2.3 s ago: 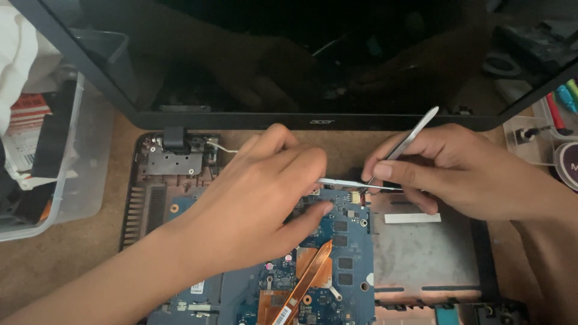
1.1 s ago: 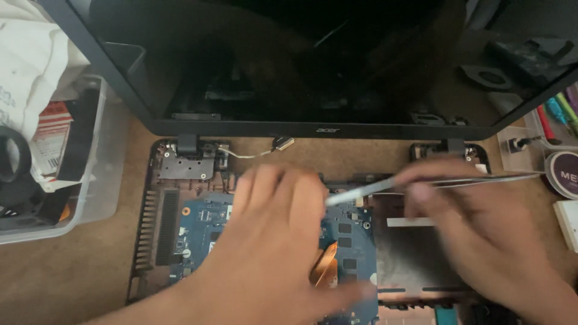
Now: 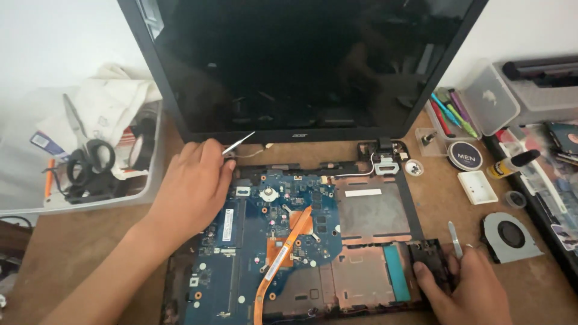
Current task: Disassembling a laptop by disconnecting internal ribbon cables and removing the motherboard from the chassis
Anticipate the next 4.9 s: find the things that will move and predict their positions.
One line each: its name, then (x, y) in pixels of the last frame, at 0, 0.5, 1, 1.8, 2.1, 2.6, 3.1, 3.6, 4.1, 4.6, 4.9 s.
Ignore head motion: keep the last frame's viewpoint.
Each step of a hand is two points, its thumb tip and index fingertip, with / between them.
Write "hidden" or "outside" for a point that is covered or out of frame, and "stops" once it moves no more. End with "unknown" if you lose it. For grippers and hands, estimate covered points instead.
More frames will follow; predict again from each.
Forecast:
blue motherboard with copper heat pipe: (264, 239) (264, 239) (260, 241) (260, 242) (284, 252) (319, 261) (322, 255) (323, 252) (337, 264) (319, 260) (321, 259)
metal tweezers: (456, 244) hidden hidden hidden hidden hidden (458, 178) (413, 164) (433, 189) (425, 186) (420, 184)
thin silver pry tool: (233, 146) (289, 150) (275, 160) (256, 144) (256, 153) (274, 183) (312, 146) (338, 146) (363, 148) (352, 145) (340, 139)
left hand: (229, 162)/(215, 172) (280, 171)/(269, 177) (270, 183)/(252, 168) (262, 166)/(249, 176) (263, 181)/(247, 188) (281, 213)/(262, 216) (319, 173)/(310, 178) (333, 181)/(318, 163) (322, 217)/(338, 175) (314, 188)/(326, 169) (340, 182)/(322, 164)
right hand: (419, 267)/(459, 283) (380, 276)/(391, 280) (348, 297)/(358, 301) (509, 241)/(497, 250) (522, 266)/(506, 275) (489, 305)/(495, 298) (454, 272)/(443, 199) (397, 159)/(386, 179) (415, 182)/(404, 202) (411, 179)/(398, 198) (410, 176)/(402, 187)

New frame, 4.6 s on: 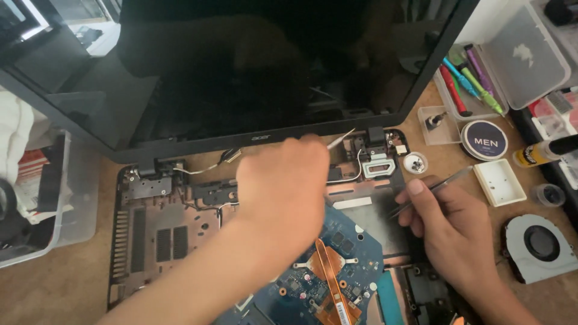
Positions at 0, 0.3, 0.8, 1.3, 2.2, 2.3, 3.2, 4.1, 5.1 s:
blue motherboard with copper heat pipe: (303, 284) (303, 285) (300, 284) (301, 282) (301, 286) (302, 283) (308, 251) (304, 261) (301, 262)
metal tweezers: (433, 190) (427, 188) (427, 189) (425, 192) (427, 190) (428, 190) (363, 177) (359, 196) (354, 200)
thin silver pry tool: (334, 143) (317, 137) (296, 137) (315, 131) (304, 131) (294, 131) (301, 156) (290, 162) (274, 145)
left hand: (288, 204)/(302, 176) (320, 194)/(295, 172) (295, 177)/(287, 183) (309, 193)/(294, 169) (308, 192)/(288, 172) (291, 190)/(289, 178) (307, 210)/(285, 190) (304, 213)/(280, 199) (299, 226)/(281, 180)
right hand: (415, 182)/(398, 205) (414, 178)/(403, 191) (418, 179)/(404, 193) (419, 180)/(402, 195) (417, 179)/(398, 194) (417, 179)/(400, 195) (345, 185)/(336, 176) (339, 202)/(327, 186) (338, 206)/(325, 191)

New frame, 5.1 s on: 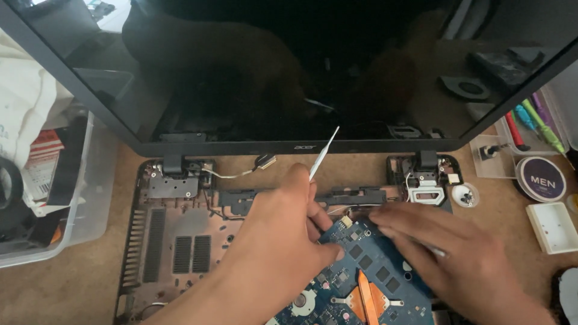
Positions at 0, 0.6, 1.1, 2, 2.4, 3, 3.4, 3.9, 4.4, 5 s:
metal tweezers: (406, 235) (428, 229) (499, 190) (420, 194) (415, 206) (422, 201) (412, 202) (411, 206) (416, 213) (416, 231)
thin silver pry tool: (320, 160) (321, 160) (347, 161) (334, 151) (335, 151) (343, 165) (354, 162) (343, 153) (346, 159) (341, 159)
left hand: (341, 255)/(320, 198) (348, 238)/(318, 216) (360, 217)/(330, 205) (356, 211)/(324, 194) (351, 207)/(324, 198) (332, 209)/(322, 206) (340, 203)/(326, 195) (339, 203)/(323, 199) (337, 204)/(335, 201) (342, 213)/(331, 203)
right hand: (386, 237)/(372, 218) (404, 226)/(389, 208) (503, 207)/(475, 179) (392, 198)/(399, 223) (383, 211)/(385, 202) (398, 200)/(397, 214) (390, 203)/(394, 226) (380, 211)/(379, 214) (383, 214)/(382, 205) (381, 236)/(374, 209)

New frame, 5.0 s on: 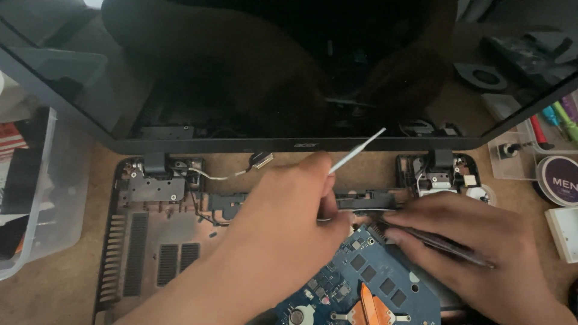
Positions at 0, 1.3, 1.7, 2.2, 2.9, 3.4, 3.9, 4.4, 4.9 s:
metal tweezers: (432, 239) (436, 215) (427, 217) (427, 239) (422, 239) (425, 235) (423, 231) (416, 235) (418, 234)
thin silver pry tool: (349, 156) (342, 150) (341, 151) (345, 156) (351, 161) (348, 161) (351, 174) (346, 162) (339, 157)
left hand: (349, 218)/(336, 206) (333, 211)/(318, 208) (335, 212)/(320, 206) (342, 211)/(332, 205) (351, 213)/(338, 204) (343, 212)/(326, 218) (329, 221)/(327, 232) (353, 221)/(335, 216) (353, 218)/(331, 216)
right hand: (392, 243)/(384, 213) (406, 222)/(421, 207) (400, 227)/(412, 206) (395, 240)/(394, 221) (394, 244)/(390, 230) (400, 240)/(393, 230) (393, 239)/(392, 223) (397, 241)/(391, 231) (400, 240)/(394, 229)

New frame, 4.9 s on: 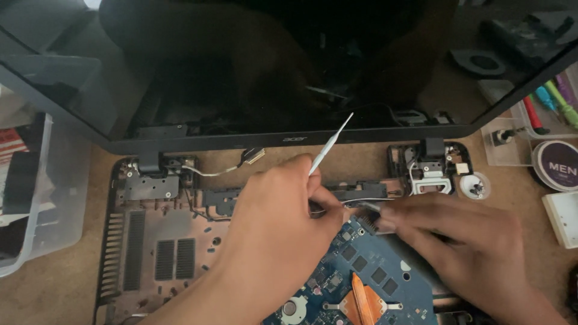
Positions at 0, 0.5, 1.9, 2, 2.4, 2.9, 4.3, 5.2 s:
blue motherboard with copper heat pipe: (332, 301) (329, 304) (310, 304) (310, 306) outside (317, 319) (309, 312) (310, 309)
metal tweezers: (406, 224) (418, 218) (415, 217) (413, 215) (415, 214) (418, 216) (379, 210) (364, 201)
thin silver pry tool: (325, 150) (330, 151) (241, 233) (247, 224) (291, 192) (323, 180) (308, 152) (302, 148)
left hand: (341, 209)/(319, 209) (337, 211)/(317, 210) (288, 318)/(236, 246) (284, 315)/(238, 265) (307, 258)/(274, 243) (323, 254)/(305, 235) (319, 222)/(297, 207) (313, 217)/(301, 198)
right hand: (388, 230)/(383, 220) (387, 223)/(381, 204) (384, 221)/(373, 207) (384, 220)/(373, 204) (385, 220)/(375, 202) (386, 222)/(373, 204) (344, 224)/(332, 209) (345, 213)/(336, 206)

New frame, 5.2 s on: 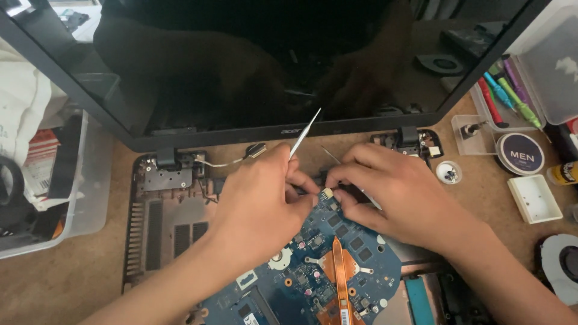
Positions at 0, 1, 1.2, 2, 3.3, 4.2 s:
metal tweezers: (355, 181) (404, 202) (406, 201) (378, 214) (362, 210) (365, 215)
thin silver pry tool: (301, 138) (309, 138) (309, 138) (315, 146) (329, 155) (316, 149)
left hand: (312, 196)/(301, 181) (312, 196)/(305, 178) (313, 195)/(306, 180) (315, 199)/(316, 187) (323, 203)/(308, 195) (326, 204)/(305, 190)
right hand: (339, 192)/(332, 186) (384, 205)/(373, 187) (380, 205)/(371, 193) (374, 225)/(371, 208) (360, 213)/(358, 217) (361, 218)/(362, 221)

